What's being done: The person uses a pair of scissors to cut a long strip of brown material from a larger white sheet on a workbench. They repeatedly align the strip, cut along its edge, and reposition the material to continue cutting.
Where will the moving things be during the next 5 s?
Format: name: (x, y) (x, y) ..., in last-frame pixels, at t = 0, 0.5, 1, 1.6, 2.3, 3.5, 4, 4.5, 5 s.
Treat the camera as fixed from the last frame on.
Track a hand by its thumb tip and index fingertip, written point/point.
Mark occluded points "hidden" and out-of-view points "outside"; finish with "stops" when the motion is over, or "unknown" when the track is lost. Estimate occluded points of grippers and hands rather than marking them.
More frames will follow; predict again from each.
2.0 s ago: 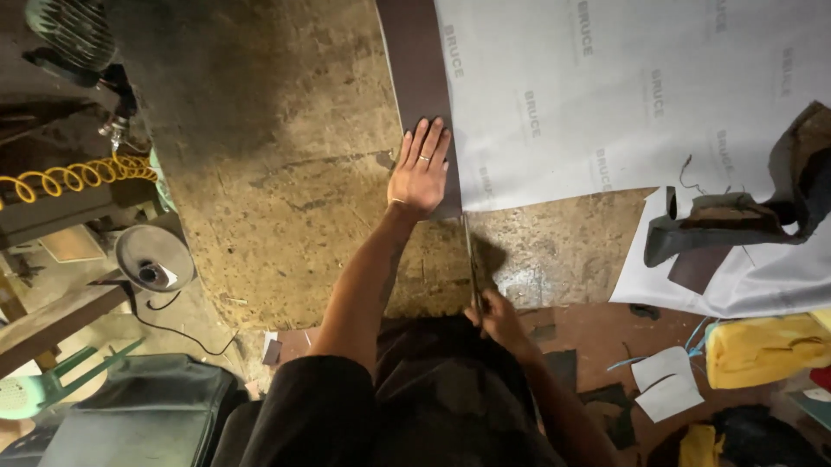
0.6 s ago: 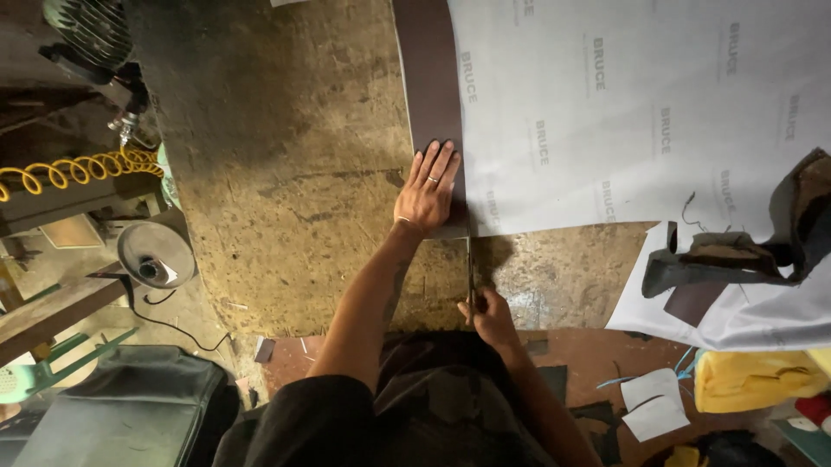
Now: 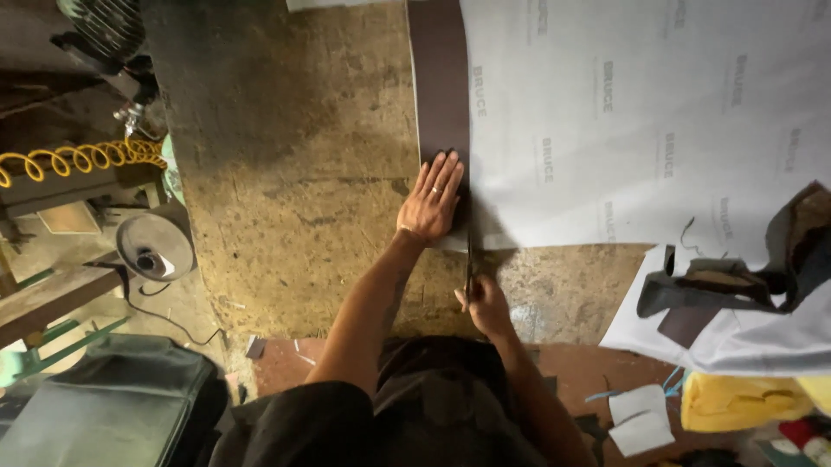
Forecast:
large metal scissors: (470, 259) (470, 235) (473, 215) (473, 164) (474, 129) (472, 68) (479, 62) outside outside
left hand: (460, 194)/(462, 166) (458, 196)/(460, 164) (459, 192)/(461, 161) (456, 191)/(459, 159) (458, 192)/(458, 160) (462, 197)/(458, 158) (451, 65)/(452, 37) (451, 48)/(447, 9) (449, 43)/(446, 10)
right hand: (456, 292)/(466, 293) (459, 269)/(469, 272) (465, 246)/(471, 242) (457, 204)/(469, 208) (458, 166)/(469, 171) (461, 110)/(475, 116) (482, 106)/(490, 104) (551, 22)/(556, 12) (545, 2)/outside

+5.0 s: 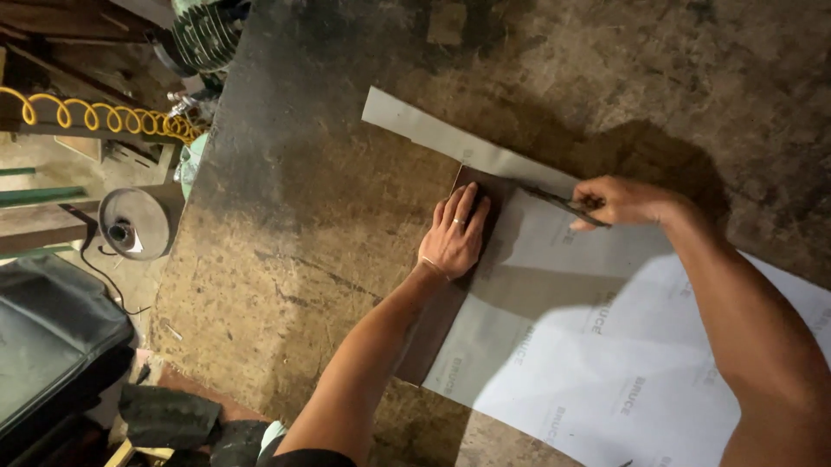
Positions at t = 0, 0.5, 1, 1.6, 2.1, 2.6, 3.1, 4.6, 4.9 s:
large metal scissors: (552, 200) (538, 194) (564, 221) (366, 445) (351, 401) (344, 405) (346, 405) (540, 451) (525, 458)
long brown leather strip: (452, 285) (452, 285) (452, 285) (452, 285) (435, 267) (442, 258) (440, 261) (441, 279) (432, 284)
left hand: (478, 225)/(488, 201) (477, 225)/(485, 200) (478, 221)/(483, 199) (380, 306)/(380, 303) (367, 350)/(368, 343) (373, 340)/(376, 335) (371, 344)/(373, 339) (414, 322)/(386, 305) (404, 329)/(390, 317)
right hand: (575, 228)/(582, 217) (562, 220)/(567, 210) (588, 280)/(598, 273) outside (329, 419)/(338, 416) (321, 421)/(332, 419) (324, 421)/(335, 420) outside outside

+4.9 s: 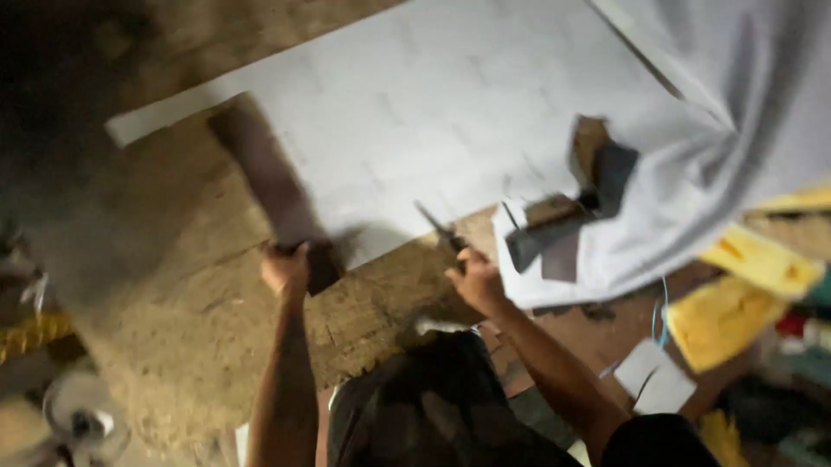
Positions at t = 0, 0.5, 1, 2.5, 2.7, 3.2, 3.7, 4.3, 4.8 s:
large metal scissors: (448, 236) (454, 280) (454, 280) (670, 154) (666, 165) (607, 104) (616, 111) stops
long brown leather strip: (277, 192) (315, 303) (397, 232) (391, 176) (386, 176) (436, 156) (487, 184) (369, 177) (373, 154)
worn black and brown upholstery piece: (580, 197) (575, 190) (589, 422) hidden hidden hidden hidden hidden hidden
left hand: (308, 246)/(295, 250) (306, 303)/(290, 299) (362, 229)/(361, 217) (446, 213)/(408, 186) (443, 218)/(406, 192) (458, 204)/(455, 160) (442, 210)/(461, 177) (365, 150)/(360, 151) (242, 187)/(243, 191)
right hand: (452, 273)/(465, 256) (603, 204)/(625, 205) (603, 430)/(615, 417) (690, 165)/(686, 160) (689, 176)/(685, 165) (614, 125)/(612, 97) (493, 175)/(483, 167) (409, 202)/(422, 176) (388, 109)/(393, 104)

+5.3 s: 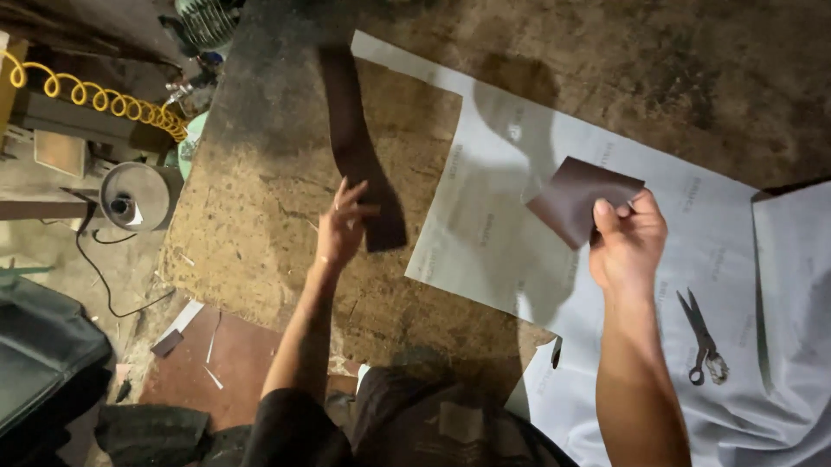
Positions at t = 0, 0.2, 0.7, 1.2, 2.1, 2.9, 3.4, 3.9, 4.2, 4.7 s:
long brown leather strip: (580, 198) (552, 201) (470, 200) (463, 193) (460, 192) stops
long brown leather strip: (355, 149) (354, 179) (363, 167) stops
left hand: (356, 219)/(375, 210) (392, 254)/(392, 224) (437, 256)/(432, 249) (423, 258)/(417, 259) (415, 258)/(412, 261) (402, 257)/(401, 259) (413, 270)/(398, 268) (413, 269)/(397, 268) (411, 268)/(395, 268) (428, 258)/(443, 223)
right hand: (598, 202)/(614, 195) (572, 188)/(587, 174) (497, 156)/(504, 144) (497, 144)/(505, 140) (495, 136)/(502, 138) (495, 143)/(511, 137) (452, 209)/(476, 172) (452, 208)/(478, 172) (453, 208)/(482, 172) (677, 368)/(701, 357)

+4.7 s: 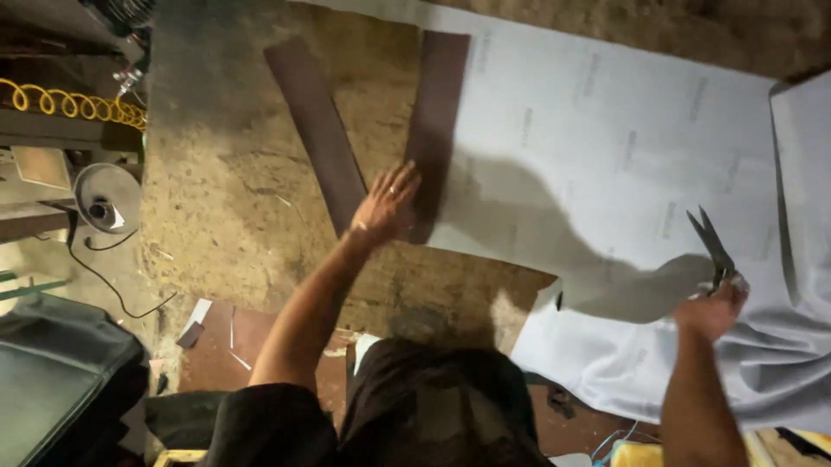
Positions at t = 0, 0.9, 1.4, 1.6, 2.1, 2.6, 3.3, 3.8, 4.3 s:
large metal scissors: (718, 257) (565, 298) (412, 286) (413, 284) (415, 276) (424, 261) (432, 222) (438, 192) (447, 177)
left hand: (406, 218)/(415, 177) (413, 232)/(437, 164) (409, 233)/(435, 168) (409, 234)/(435, 169) stops
right hand: (694, 297)/(719, 283) (565, 343)/(563, 329) (391, 328)/(401, 326) (395, 314)/(403, 315) (396, 307)/(404, 311) (407, 293)/(414, 297) (416, 259)/(424, 263) (423, 236)/(430, 239) (432, 215)/(439, 217)

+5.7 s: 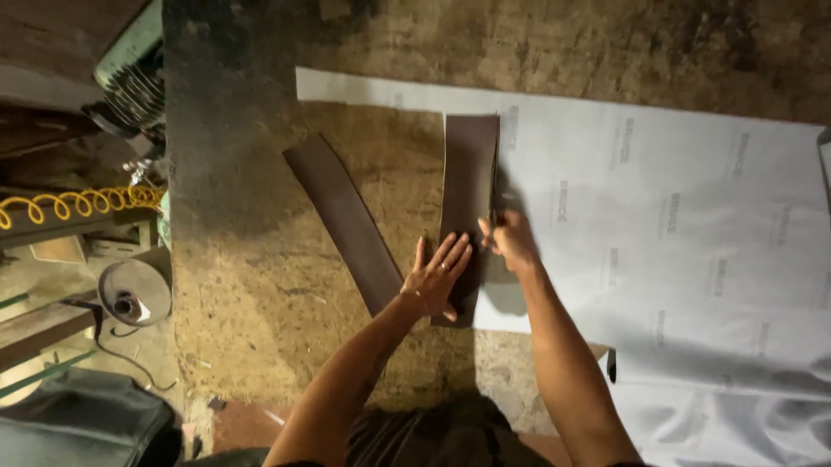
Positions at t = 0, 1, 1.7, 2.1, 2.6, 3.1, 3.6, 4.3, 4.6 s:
large metal scissors: (493, 195) (498, 168) (531, 134) (538, 117) (530, 116) (524, 116) (569, 141) (623, 284) (623, 284)
left hand: (450, 322)/(472, 249) (479, 168)/(475, 140) (490, 166)/(486, 137) (487, 164)/(480, 138) (488, 164)/(475, 138) (486, 163)/(472, 140) (484, 167)/(472, 138) (375, 253)/(334, 248) (376, 260)/(334, 259)
right hand: (480, 223)/(484, 223) (487, 207)/(495, 212) (562, 164)/(564, 158) (577, 136)/(583, 129) (565, 133)/(572, 126) (550, 128)/(559, 118) (607, 193)/(609, 180) (473, 269)/(503, 249) (445, 260)/(477, 246)

